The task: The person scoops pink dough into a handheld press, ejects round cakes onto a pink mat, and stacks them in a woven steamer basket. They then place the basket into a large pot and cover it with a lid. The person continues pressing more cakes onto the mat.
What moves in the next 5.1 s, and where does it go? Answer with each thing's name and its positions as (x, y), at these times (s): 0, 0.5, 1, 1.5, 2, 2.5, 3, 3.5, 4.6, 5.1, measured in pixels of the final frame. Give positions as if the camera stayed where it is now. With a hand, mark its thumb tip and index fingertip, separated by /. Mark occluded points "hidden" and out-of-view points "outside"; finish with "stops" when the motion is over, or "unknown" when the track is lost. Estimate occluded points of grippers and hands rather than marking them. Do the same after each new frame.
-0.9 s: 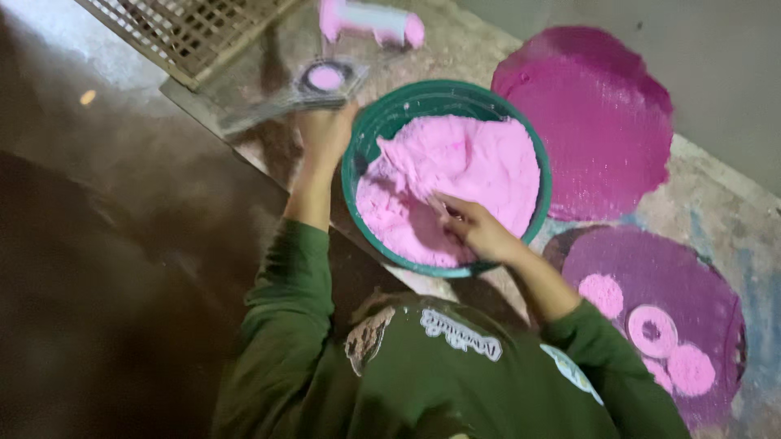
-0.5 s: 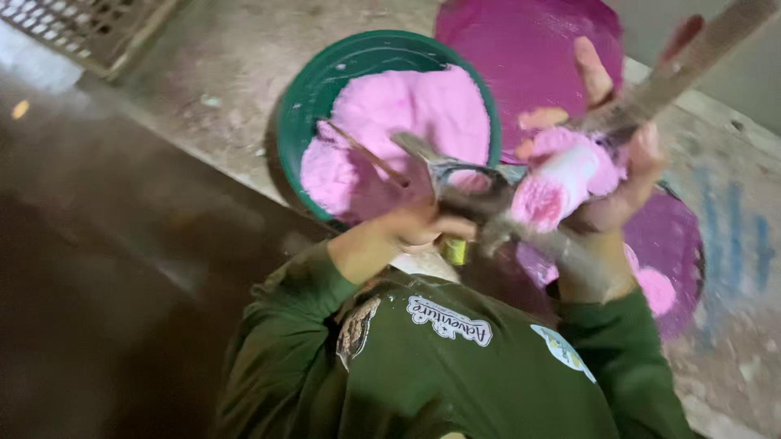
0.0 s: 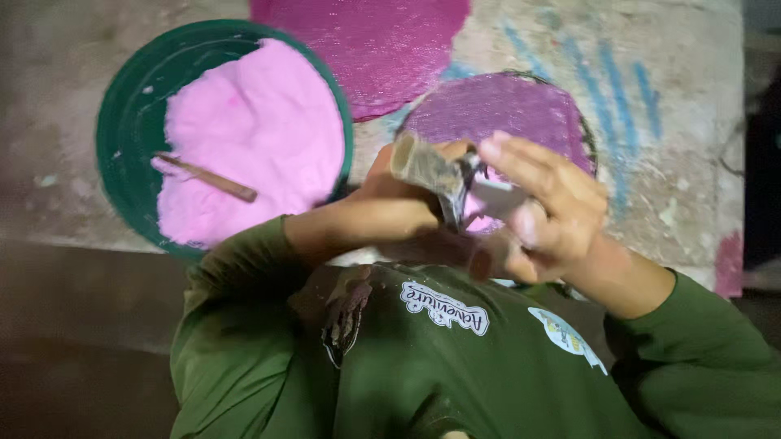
metal press body with brass barrel: (449, 189) (544, 182) (523, 151) (532, 151) (574, 147) (649, 196) (652, 211) (616, 202) (497, 184) (467, 172)
wooden press lever with white plunger: (500, 213) (615, 163) (567, 145) (576, 146) (629, 150) (728, 214) (724, 240) (676, 237) (541, 160) (500, 154)
white ring mold: (509, 167) (509, 167) (509, 167) (509, 167) (514, 174) (518, 168) (474, 175) stops
round woven tray with purple mesh mat: (498, 152) (498, 152) (498, 152) (498, 152) (498, 152) (498, 152) (501, 166) (533, 165) (533, 159) (533, 159)
left hand: (473, 212)/(474, 170) (513, 100)/(596, 59) (486, 65)/(500, 77) (484, 71)/(521, 79) (476, 186)/(492, 153) (503, 199)/(511, 128) (422, 140)/(422, 119) (448, 185)/(419, 148) (433, 88)/(466, 93) (414, 94)/(423, 107)
right hand: (499, 233)/(518, 195) (640, 202)/(577, 226) (591, 179)/(584, 214) (604, 177)/(576, 209) (633, 197)/(586, 188) (688, 268)/(624, 226) (681, 286)/(620, 236) (645, 278)/(597, 236) (566, 185)/(545, 225) (526, 175)/(539, 209)

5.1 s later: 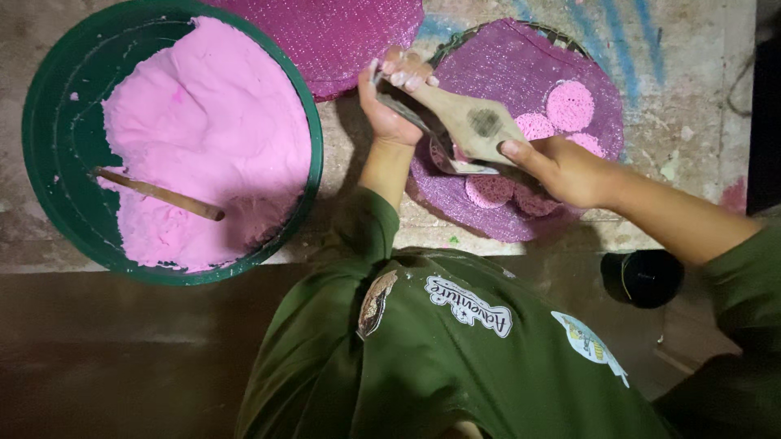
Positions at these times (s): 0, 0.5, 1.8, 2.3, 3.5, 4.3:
metal press body with brass barrel: (444, 146) (440, 122) (579, 105) (647, 176) (211, 231) (72, 189)
wooden press lever with white plunger: (478, 123) (474, 105) (631, 125) (703, 197) (345, 273) (27, 111)
wooden spatula: (160, 194) (160, 194) (160, 194) (160, 194) (160, 194) (129, 128)
white ring mold: (449, 152) (449, 152) (453, 145) (485, 96) (437, 111) hidden
left hand: (375, 61)/(387, 75) (376, 28)/(387, 45) (446, 175)/(464, 103) (473, 128)/(499, 47) (211, 254)/(224, 221) (107, 168)/(114, 172)
right hand: (509, 145)/(526, 178) (501, 133)/(513, 150) (626, 177)/(576, 146) (671, 236)/(627, 210) (402, 229)/(397, 198) (170, 120)/(170, 112)

